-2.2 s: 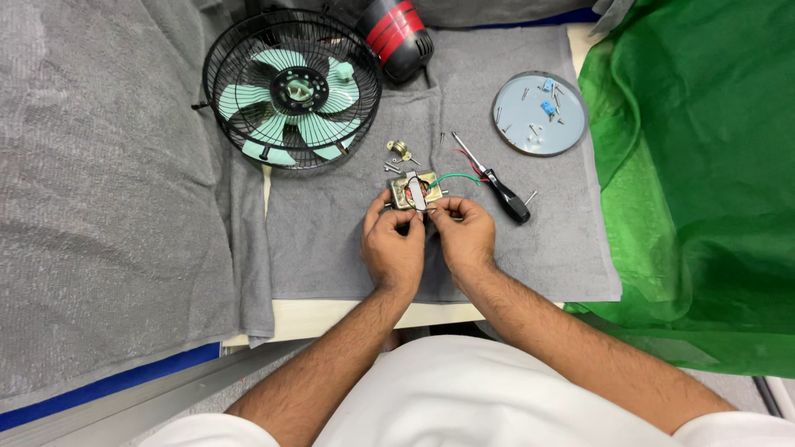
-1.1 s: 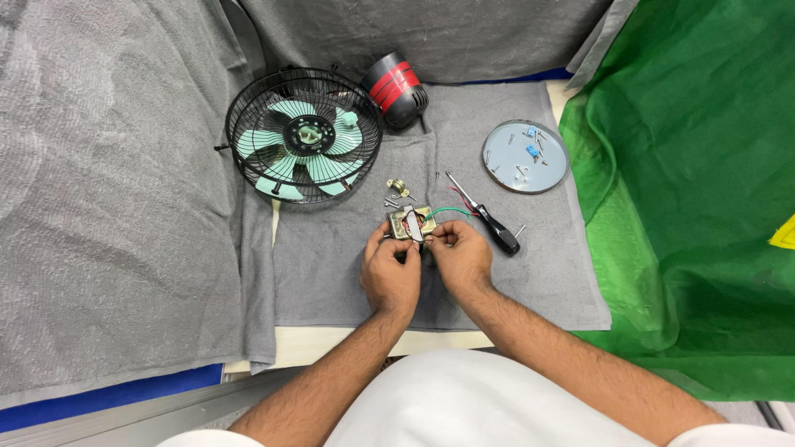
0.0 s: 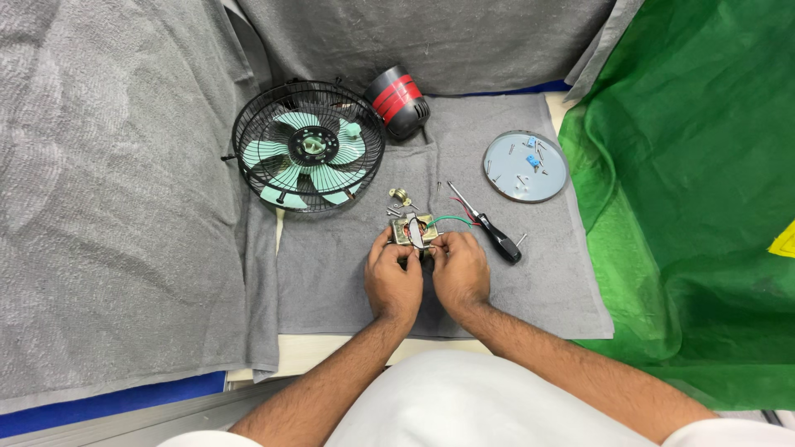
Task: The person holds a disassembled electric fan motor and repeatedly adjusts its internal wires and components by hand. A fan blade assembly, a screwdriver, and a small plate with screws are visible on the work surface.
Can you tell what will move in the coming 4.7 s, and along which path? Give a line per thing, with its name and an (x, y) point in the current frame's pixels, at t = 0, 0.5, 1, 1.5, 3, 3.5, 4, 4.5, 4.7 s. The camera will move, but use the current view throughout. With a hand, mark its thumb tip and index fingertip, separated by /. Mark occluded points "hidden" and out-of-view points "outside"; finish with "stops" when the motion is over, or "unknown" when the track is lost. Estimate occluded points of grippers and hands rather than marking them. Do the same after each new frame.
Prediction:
right hand: (435, 248)/(439, 247) (435, 249)/(443, 243) (432, 242)/(438, 225) (432, 244)/(437, 230) (437, 246)/(441, 245) stops

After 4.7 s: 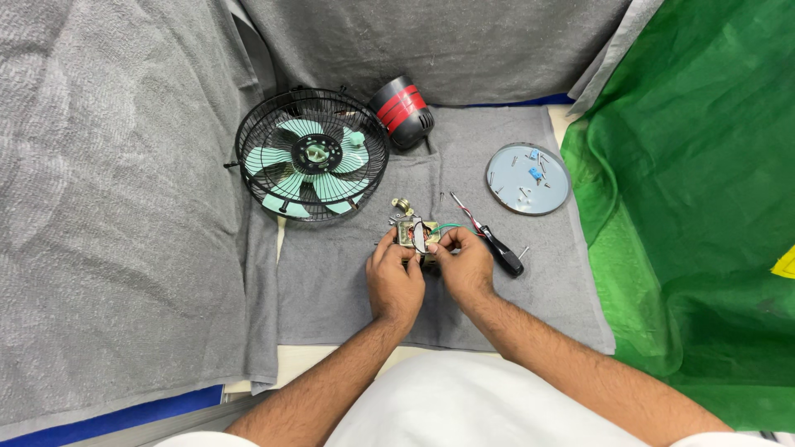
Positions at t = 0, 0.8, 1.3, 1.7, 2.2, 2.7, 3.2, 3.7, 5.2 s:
metal fan motor with wires: (419, 238) (418, 239) (419, 237) (422, 235) (423, 237) (426, 224) (427, 235) stops
left hand: (415, 260)/(413, 259) (414, 260)/(412, 260) (413, 259)/(412, 260) (417, 256)/(414, 257) (415, 250)/(414, 247) (424, 231)/(417, 221) (426, 236)/(418, 228) (433, 248)/(418, 235) (429, 244)/(416, 234)
right hand: (431, 247)/(442, 249) (431, 250)/(442, 249) (430, 255)/(443, 249) (434, 253)/(443, 224) (435, 246)/(440, 225) (436, 221)/(439, 206) (436, 229)/(434, 218) (433, 233)/(433, 226) (438, 235)/(443, 229)

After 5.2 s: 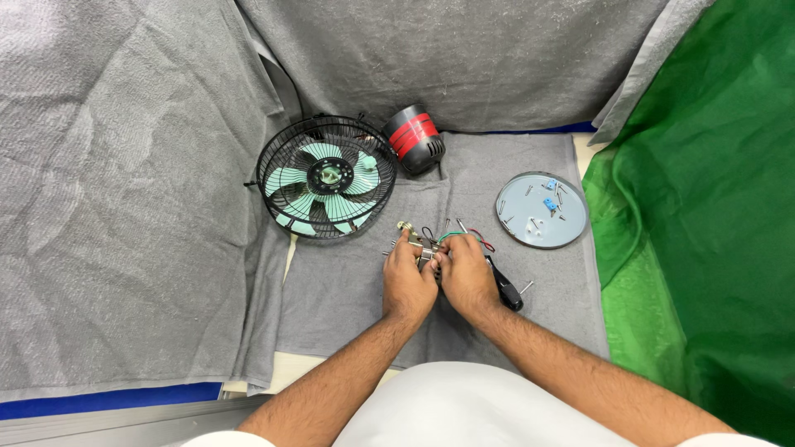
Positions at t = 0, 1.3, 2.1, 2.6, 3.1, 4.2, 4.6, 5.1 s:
right hand: (440, 256)/(446, 250) (439, 259)/(443, 254) (439, 258)/(443, 254) (438, 255)/(444, 254) (441, 263)/(442, 259) (444, 267)/(438, 253) (444, 264)/(438, 252) (446, 273)/(438, 249)

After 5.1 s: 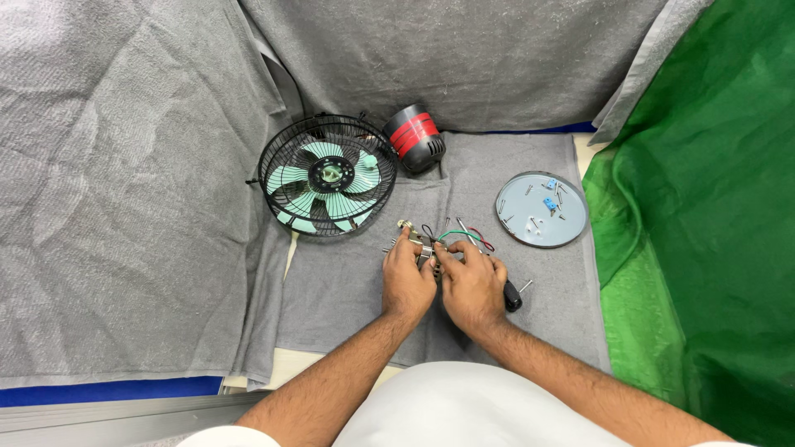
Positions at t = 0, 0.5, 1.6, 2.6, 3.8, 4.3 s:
metal fan motor with wires: (429, 256) (428, 256) (434, 271) stops
left hand: (429, 263)/(421, 253) (431, 262)/(418, 251) (429, 269)/(430, 237) (428, 273)/(430, 242) stops
right hand: (445, 272)/(437, 248) (442, 259)/(444, 252) (450, 273)/(454, 274) stops

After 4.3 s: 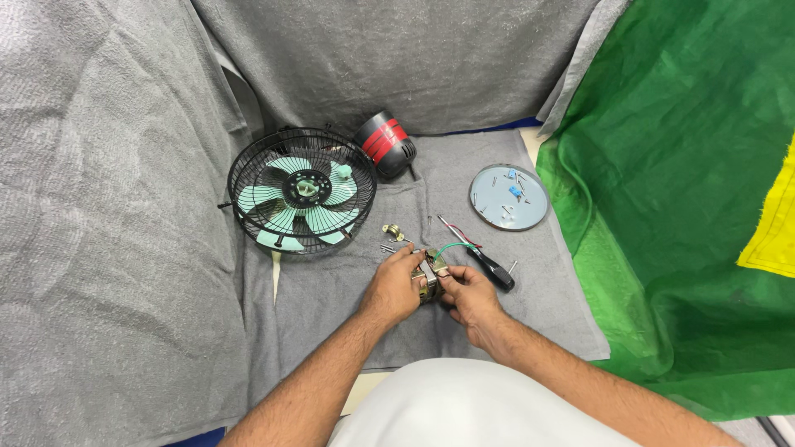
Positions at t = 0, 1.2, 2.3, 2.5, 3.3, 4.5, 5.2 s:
left hand: (421, 279)/(422, 251) (422, 280)/(423, 252) (420, 279)/(422, 253) (419, 279)/(423, 252) (420, 278)/(422, 253) (418, 276)/(414, 251) (412, 269)/(403, 248)
right hand: (442, 276)/(442, 273) (442, 278)/(443, 279) (446, 279)/(448, 274) (444, 277)/(449, 264) (445, 278)/(441, 264) (432, 325)/(454, 272) (437, 310)/(438, 289)

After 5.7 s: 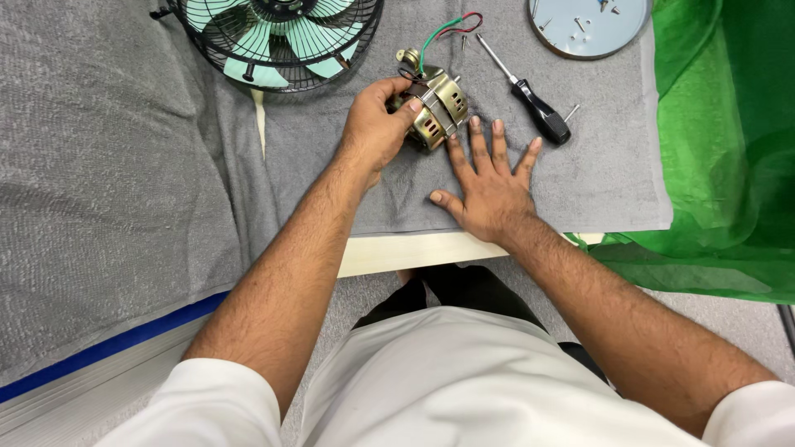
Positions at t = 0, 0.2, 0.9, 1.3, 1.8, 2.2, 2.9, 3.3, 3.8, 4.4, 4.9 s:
small metal nut: hidden (481, 176) (483, 132) (450, 94) (445, 94) (450, 97) (444, 101) stops
left hand: (419, 103)/(410, 84) (417, 105)/(409, 85) (418, 115)/(408, 92) (419, 115)/(416, 77) (420, 116)/(398, 57) (422, 118)/(399, 66) stops
right hand: (439, 191)/(458, 136) (496, 130)/(505, 90) (484, 137)/(484, 129) (456, 99)/(456, 92) (449, 99)/(451, 92) (457, 101)/(454, 96) (452, 100)/(454, 99) (451, 100)/(452, 101) (448, 106)/(451, 106) stops

